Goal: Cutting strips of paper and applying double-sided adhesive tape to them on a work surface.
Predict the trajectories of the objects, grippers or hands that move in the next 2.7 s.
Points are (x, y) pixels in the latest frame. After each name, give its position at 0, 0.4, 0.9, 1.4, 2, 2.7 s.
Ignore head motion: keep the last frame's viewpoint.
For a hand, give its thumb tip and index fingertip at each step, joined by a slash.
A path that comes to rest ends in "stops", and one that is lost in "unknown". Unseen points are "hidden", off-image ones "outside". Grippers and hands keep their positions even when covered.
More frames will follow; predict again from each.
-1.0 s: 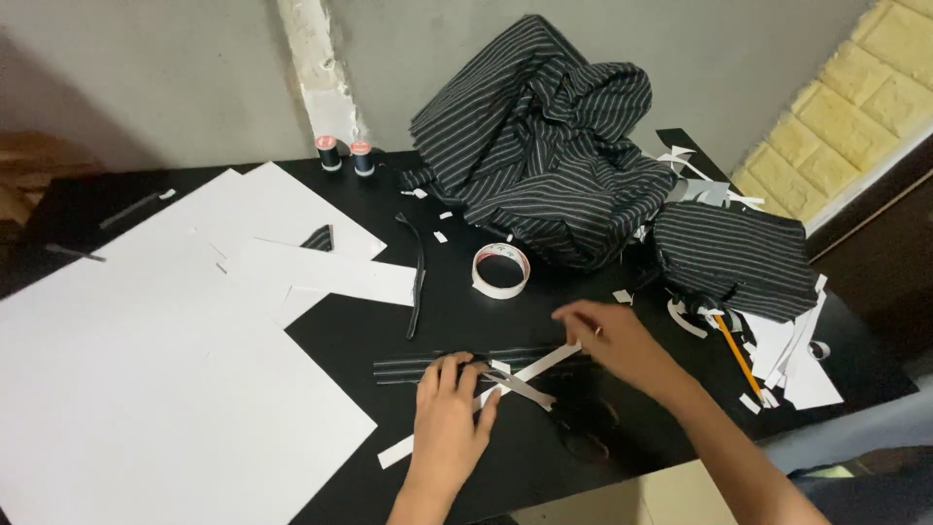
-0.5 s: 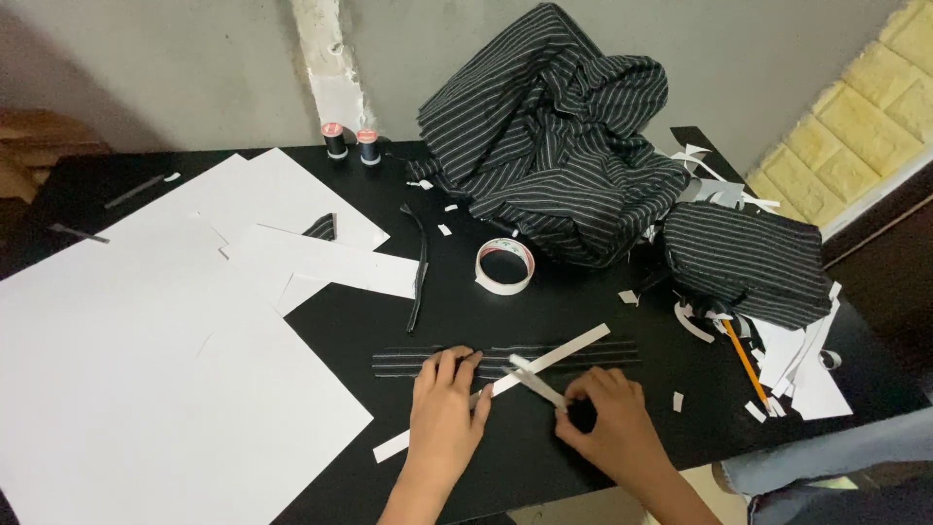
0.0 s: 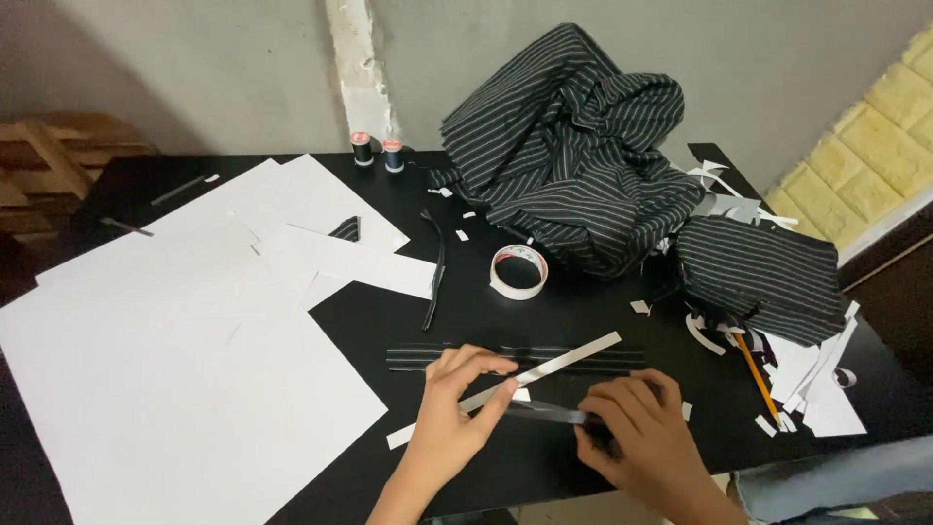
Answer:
black-handled scissors: (574, 417) (576, 433) (575, 436) (564, 422) (573, 416) (573, 416)
small white piece of double-sided tape: (520, 394) (519, 411) (522, 419) (477, 368) (558, 469) hidden
left hand: (517, 384)/(521, 372) (519, 404)/(515, 411) (522, 418)/(520, 420) (455, 375)/(482, 367) (555, 475)/(570, 466) (514, 441)/(510, 384)
right hand: (576, 425)/(582, 408) (574, 441)/(578, 424) (580, 444)/(584, 427) (565, 435)/(566, 413) (568, 472)/(565, 453) (797, 469)/(797, 475)

